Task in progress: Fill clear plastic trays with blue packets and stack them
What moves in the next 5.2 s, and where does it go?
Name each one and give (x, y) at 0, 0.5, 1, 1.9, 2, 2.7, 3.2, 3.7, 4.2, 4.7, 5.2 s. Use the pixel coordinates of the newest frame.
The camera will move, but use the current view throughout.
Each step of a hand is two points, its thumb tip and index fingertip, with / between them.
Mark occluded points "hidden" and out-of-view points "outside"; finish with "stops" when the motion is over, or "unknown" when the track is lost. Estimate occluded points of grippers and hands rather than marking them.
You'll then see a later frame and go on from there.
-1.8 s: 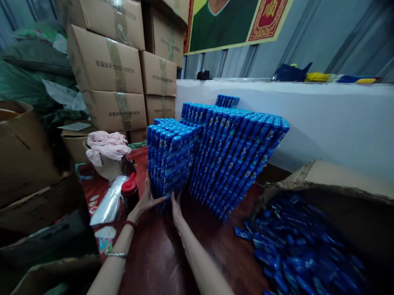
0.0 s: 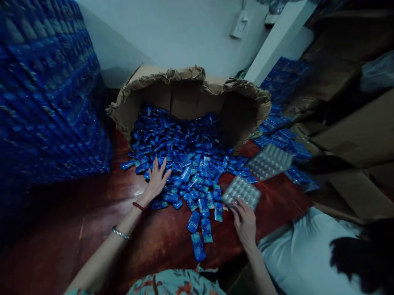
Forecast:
clear plastic tray: hidden hidden hidden (137, 233) (137, 237) (146, 238) (146, 245) (145, 246) (145, 246) (145, 246) (137, 232)
blue packet: hidden hidden hidden hidden hidden hidden hidden (147, 188) (147, 194) (126, 215) (115, 228)
blue packet: hidden hidden hidden hidden hidden hidden (178, 203) (179, 204) (188, 220) (171, 227) (157, 239)
left hand: (169, 170)/(165, 158) (159, 206)/(159, 192) (152, 210)/(155, 198) (87, 228)/(87, 213) (109, 232)/(108, 216) (149, 246)/(148, 221) (143, 215)/(145, 206) (152, 192)/(148, 182) (154, 197)/(148, 183) (127, 211)/(128, 203) (110, 226)/(107, 220)
right hand: (233, 210)/(231, 202) (235, 209)/(230, 206) (235, 207)/(230, 206) (139, 260)/(137, 257) (145, 263)/(139, 255) (176, 200)/(179, 183) (184, 192)/(179, 189) (177, 208)/(181, 200) (187, 222)/(189, 218) (171, 232)/(173, 221) (154, 236)/(159, 234)

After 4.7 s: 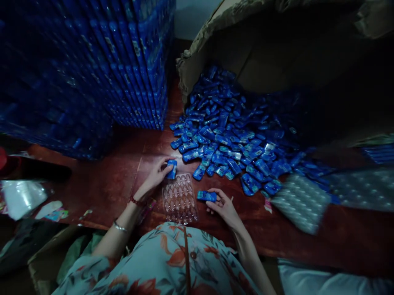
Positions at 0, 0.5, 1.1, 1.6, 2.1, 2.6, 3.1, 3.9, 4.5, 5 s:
clear plastic tray: (179, 198) (176, 186) (174, 195) (174, 197) stops
blue packet: (172, 169) (160, 176) (154, 185) (159, 175) (168, 181) (170, 183) (175, 167) stops
blue packet: (207, 196) (189, 200) (182, 181) (180, 180) (177, 181) (178, 182) (187, 168) stops
blue packet: hidden hidden hidden hidden hidden hidden (181, 159) (159, 196) (162, 191) (171, 189)
blue packet: hidden hidden hidden hidden hidden hidden (199, 171) (196, 188) (182, 190) (178, 188)
left hand: (174, 166)/(175, 160) (159, 172)/(157, 167) (154, 182)/(150, 180) (161, 173)/(160, 169) (162, 183)/(171, 183) (171, 185)/(177, 177) (186, 164)/(185, 153) (157, 199)/(158, 194) (161, 197)/(163, 185) (162, 196)/(171, 187)
right hand: (208, 200)/(210, 192) (191, 195)/(194, 196) (188, 184)/(186, 177) (187, 183)/(185, 178) (189, 182)/(182, 179) (183, 180)/(181, 176) (207, 177)/(194, 168) (197, 190)/(194, 181) (191, 196)/(182, 188) (183, 191)/(179, 190)

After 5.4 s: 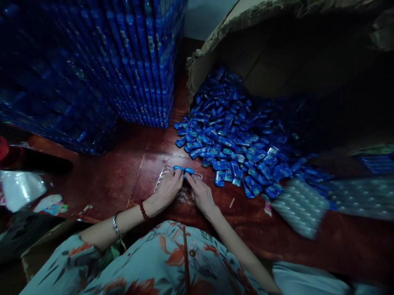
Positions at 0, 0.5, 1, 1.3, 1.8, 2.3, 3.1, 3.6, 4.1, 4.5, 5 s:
blue packet: (178, 180) (184, 169) stops
blue packet: (186, 181) (194, 172) stops
blue packet: hidden hidden (196, 142) (175, 150) (171, 177) (183, 176) stops
blue packet: hidden hidden (220, 178) (203, 181) (190, 179) stops
blue packet: hidden hidden hidden hidden (173, 148) (173, 148) (174, 147) (159, 171) (182, 182) (179, 178) (178, 178)
blue packet: hidden hidden hidden hidden (216, 182) (216, 182) (213, 184) (197, 186) (190, 183) stops
blue packet: hidden hidden hidden hidden hidden hidden hidden (228, 193) (228, 193) (228, 193) (229, 202)
left hand: (176, 179)/(180, 177) (185, 153)/(185, 156) (196, 153)/(203, 146) (177, 147)/(176, 142) (168, 181)/(171, 177) (180, 183)/(183, 184) (174, 149)/(171, 145) (157, 175)/(156, 169) (177, 189)/(183, 187) (173, 185)/(185, 178) (216, 194)/(226, 194)
right hand: (193, 185)/(184, 174) (205, 160)/(206, 150) (220, 178)/(221, 171) (205, 185)/(201, 180) (197, 185)/(190, 180) (196, 184)/(188, 180) (211, 185)/(217, 185) (201, 192)/(199, 183) (193, 188)/(187, 186) (190, 189)/(183, 179) (228, 203)/(232, 200)

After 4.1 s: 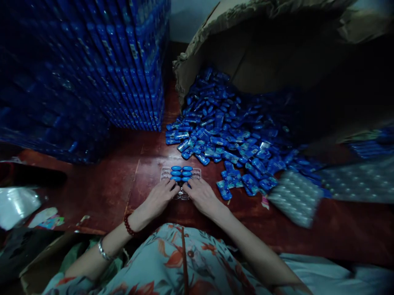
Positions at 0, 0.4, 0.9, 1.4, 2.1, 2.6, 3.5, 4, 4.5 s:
blue packet: hidden hidden hidden (233, 195) (160, 187) (171, 189) (174, 188) hidden hidden
blue packet: (224, 190) (224, 190) (227, 199) (248, 208) (204, 198) (197, 198) (193, 197) (193, 191) (187, 185)
left hand: (173, 191)/(180, 189) (169, 187)/(181, 180) (212, 193)/(222, 191) (222, 189)/(224, 188) (157, 190)/(164, 182) (165, 195)/(175, 189) (171, 192)/(178, 192) (177, 182)/(183, 169) (184, 182)/(186, 167)
right hand: (189, 189)/(184, 188) (186, 190)/(179, 180) (226, 200)/(230, 197) (249, 212)/(248, 209) (208, 194)/(208, 188) (195, 207)/(196, 203) (199, 198)/(195, 192) (203, 200)/(196, 192) (192, 193)/(185, 192)

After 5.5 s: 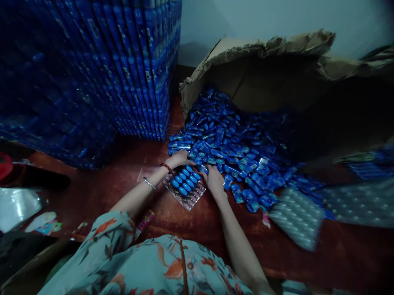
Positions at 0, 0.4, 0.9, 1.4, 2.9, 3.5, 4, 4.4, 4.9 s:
clear plastic tray: (185, 186) (185, 186) (185, 186) (179, 188) (188, 194) stops
blue packet: (190, 156) (189, 157) (158, 192) (174, 201) (178, 205) stops
blue packet: (203, 170) (214, 185) (184, 202) (183, 203) (189, 208) stops
blue packet: hidden hidden hidden hidden hidden (190, 159) (162, 176) (169, 178) (176, 178)
blue packet: hidden hidden hidden hidden (220, 185) (222, 191) (206, 185) stops
left hand: (195, 165)/(188, 162) (189, 162)/(188, 159) (154, 193)/(153, 188) (172, 208)/(178, 207) (187, 174)/(190, 170) (191, 162)/(192, 161) (162, 174)/(165, 172) (168, 182)/(173, 174) (171, 180)/(174, 182)
right hand: (201, 171)/(204, 167) (216, 188)/(217, 183) (191, 206)/(185, 203) (189, 207)/(183, 203) (219, 188)/(223, 179) (225, 190)/(225, 187) (206, 183)/(203, 177) (204, 186)/(201, 180) (204, 187)/(201, 179)

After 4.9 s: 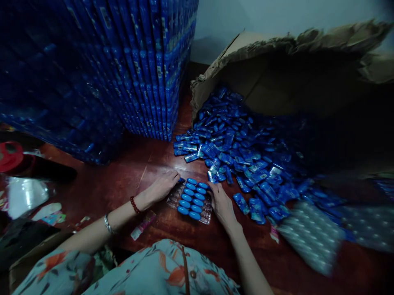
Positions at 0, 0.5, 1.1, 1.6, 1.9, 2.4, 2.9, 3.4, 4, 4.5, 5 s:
blue packet: hidden hidden hidden (193, 155) (191, 157) (160, 174) (173, 181) stops
blue packet: hidden hidden hidden (216, 178) (226, 187) (210, 195) (207, 193) (203, 190) (207, 191) stops
blue packet: hidden hidden hidden hidden hidden (178, 151) (178, 151) (178, 151) (176, 148) (155, 177) (170, 190)
blue packet: hidden hidden hidden hidden hidden hidden hidden hidden (210, 163) (228, 201) (204, 198)
left hand: (176, 181)/(178, 183) (176, 179)/(181, 181) (179, 181)/(181, 182) (193, 159)/(194, 157) (191, 161)/(196, 154) (157, 172)/(154, 168) (170, 182)/(174, 180) (171, 186)/(180, 182) (180, 149)/(174, 145) (154, 179)/(153, 176) (164, 194)/(172, 190)
right hand: (210, 191)/(206, 183) (209, 191)/(205, 182) (209, 190)/(202, 181) (214, 178)/(219, 177) (226, 191)/(226, 187) (218, 200)/(212, 192) (216, 199)/(208, 190) (207, 193)/(201, 193) (209, 164)/(214, 155) (232, 201)/(233, 196) (214, 203)/(204, 196)

